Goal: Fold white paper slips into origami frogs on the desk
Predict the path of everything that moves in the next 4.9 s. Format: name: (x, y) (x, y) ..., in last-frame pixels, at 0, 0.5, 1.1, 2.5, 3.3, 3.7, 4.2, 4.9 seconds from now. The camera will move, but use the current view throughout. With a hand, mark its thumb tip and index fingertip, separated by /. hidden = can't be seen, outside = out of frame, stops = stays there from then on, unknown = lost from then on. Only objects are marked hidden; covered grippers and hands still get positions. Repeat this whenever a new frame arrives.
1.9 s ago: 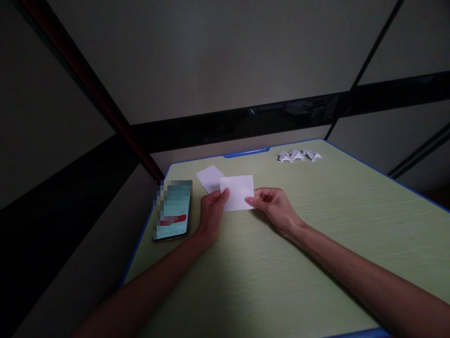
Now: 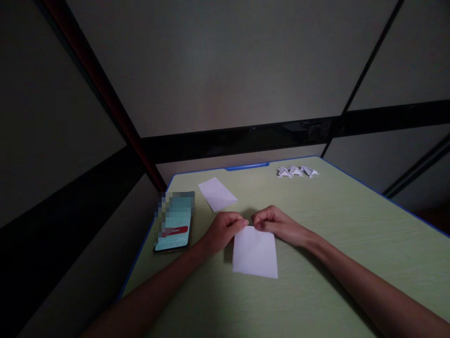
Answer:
white paper slip: (255, 252) (243, 230) (241, 232) (248, 225) (239, 207) (243, 206) (247, 217) (250, 217)
left hand: (249, 223)/(237, 234) (237, 208)/(229, 219) (243, 218)/(239, 224) (240, 209)/(241, 221) (236, 208)/(230, 213) (243, 213)/(236, 216) (253, 228)/(253, 222) (246, 221)/(254, 210)
right hand: (255, 230)/(261, 236) (267, 209)/(260, 205) (253, 227)/(241, 231) (257, 205)/(256, 216) (251, 231)/(245, 214) (253, 209)/(254, 212) (253, 209)/(258, 215) (251, 207)/(255, 211)

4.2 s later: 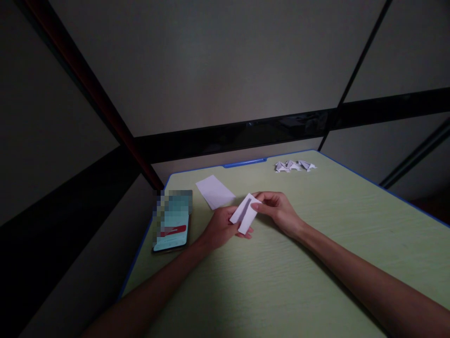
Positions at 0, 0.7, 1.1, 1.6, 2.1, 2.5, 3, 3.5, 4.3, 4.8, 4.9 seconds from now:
left hand: (252, 224)/(252, 218) (245, 217)/(252, 206) (253, 219)/(257, 214) (253, 220)/(257, 215) (250, 220)/(255, 220) (250, 222)/(254, 222) (252, 216)/(254, 229) (255, 218)/(254, 224) (250, 216)/(254, 218) (252, 218)/(250, 232) (252, 217)/(247, 232)
right hand: (251, 205)/(257, 210) (249, 203)/(253, 207) (249, 203)/(253, 205) (250, 202)/(253, 205) (252, 199)/(255, 202) (251, 200)/(257, 205) (249, 203)/(255, 209) (250, 203)/(256, 209) (246, 210)/(252, 203) stops

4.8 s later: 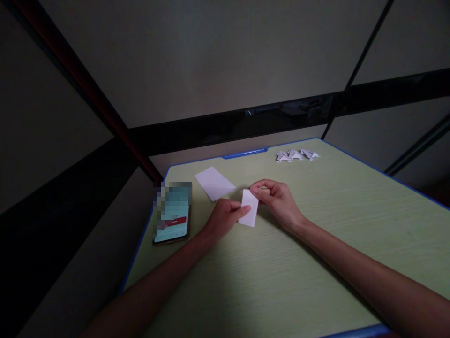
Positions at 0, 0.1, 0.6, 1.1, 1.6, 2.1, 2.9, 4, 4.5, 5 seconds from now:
white paper slip: (249, 207) (249, 209) (250, 207) (242, 200) (243, 200) (239, 205) (248, 199) (254, 210) (255, 203) (253, 199)
left hand: (252, 208)/(250, 222) (252, 207)/(247, 223) (255, 206)/(250, 220) (245, 198)/(248, 208) (243, 197)/(246, 206) (232, 190)/(233, 204) (246, 205)/(245, 208) (246, 208)/(249, 222) (240, 207)/(245, 218) (241, 199)/(243, 200)
right hand: (251, 188)/(251, 193) (249, 189)/(251, 192) (247, 191)/(254, 206) (244, 196)/(245, 216) (243, 197)/(244, 217) (240, 200)/(237, 219) (257, 185)/(262, 196) (256, 187)/(267, 201) (261, 182)/(268, 195) (262, 181)/(266, 194)

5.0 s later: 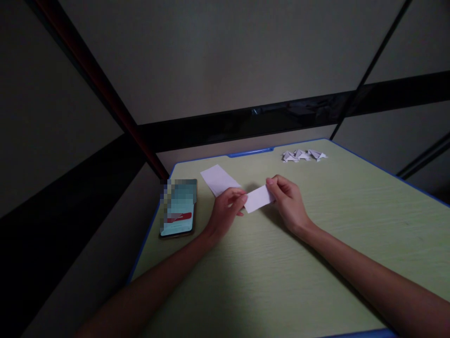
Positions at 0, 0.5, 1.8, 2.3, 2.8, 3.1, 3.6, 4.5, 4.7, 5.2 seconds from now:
white paper slip: (259, 198) (249, 215) (249, 198) (249, 194) (252, 196) (253, 201) (254, 196) (254, 197) (255, 199) (252, 202)
left hand: (246, 197)/(248, 199) (246, 199)/(242, 209) (255, 206)/(250, 210) (253, 203)/(248, 207) (251, 204)/(241, 187) (257, 212)/(252, 209) (253, 206)/(250, 205) (254, 205)/(251, 206) (249, 200)/(247, 201) (250, 203)/(242, 191)
right hand: (268, 181)/(272, 194) (247, 205)/(252, 215) (257, 191)/(262, 198) (260, 186)/(262, 188) (261, 196)/(261, 202) (256, 196)/(260, 203) (253, 202)/(261, 200) (257, 204)/(259, 201) (260, 201)/(264, 199) (255, 199)/(266, 189)

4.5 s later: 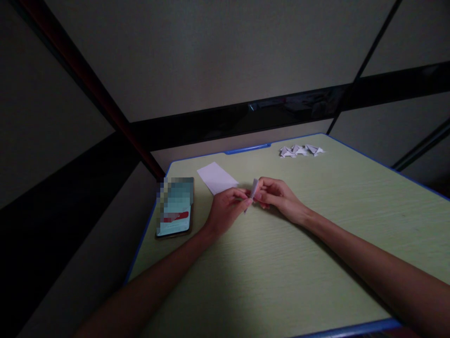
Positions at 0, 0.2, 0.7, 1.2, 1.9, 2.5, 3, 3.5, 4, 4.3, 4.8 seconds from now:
white paper slip: (252, 193) (253, 195) (250, 199) (248, 197) (237, 194) (245, 197) (250, 196) (250, 195) (245, 194) (235, 188) (247, 193)
left hand: (252, 202)/(249, 203) (247, 197)/(245, 198) (248, 200)/(240, 188) (242, 192)/(244, 193) (236, 188)/(233, 186) (254, 200)/(248, 200) (246, 195)/(248, 206) (248, 195)/(251, 204) (241, 192)/(245, 204) (230, 185)/(234, 199) (242, 190)/(242, 206)
right hand: (255, 200)/(257, 197) (258, 197)/(262, 195) (253, 195)/(264, 185) (245, 204)/(248, 191) (251, 209)/(240, 201) (249, 198)/(255, 202) (250, 195)/(257, 200) (250, 193)/(258, 201) (248, 194)/(254, 199) (263, 177)/(268, 180) (249, 193)/(252, 193)

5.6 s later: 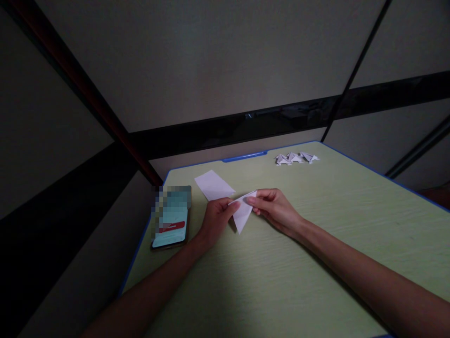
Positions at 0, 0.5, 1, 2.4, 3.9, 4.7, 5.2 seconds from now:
white paper slip: (243, 210) (244, 211) (244, 212) (241, 202) (237, 197) (238, 200) (234, 202)
left hand: (242, 203)/(239, 214) (243, 204)/(238, 215) (243, 205)/(239, 217) (243, 203)/(241, 210) (238, 199)/(236, 205) (242, 204)/(243, 207) (245, 207)/(242, 206)
right hand: (246, 202)/(248, 204) (250, 194)/(253, 198) (252, 194)/(252, 195) (242, 207)/(244, 211) (242, 213)/(245, 216) (244, 214)/(253, 215) (243, 210)/(252, 215)

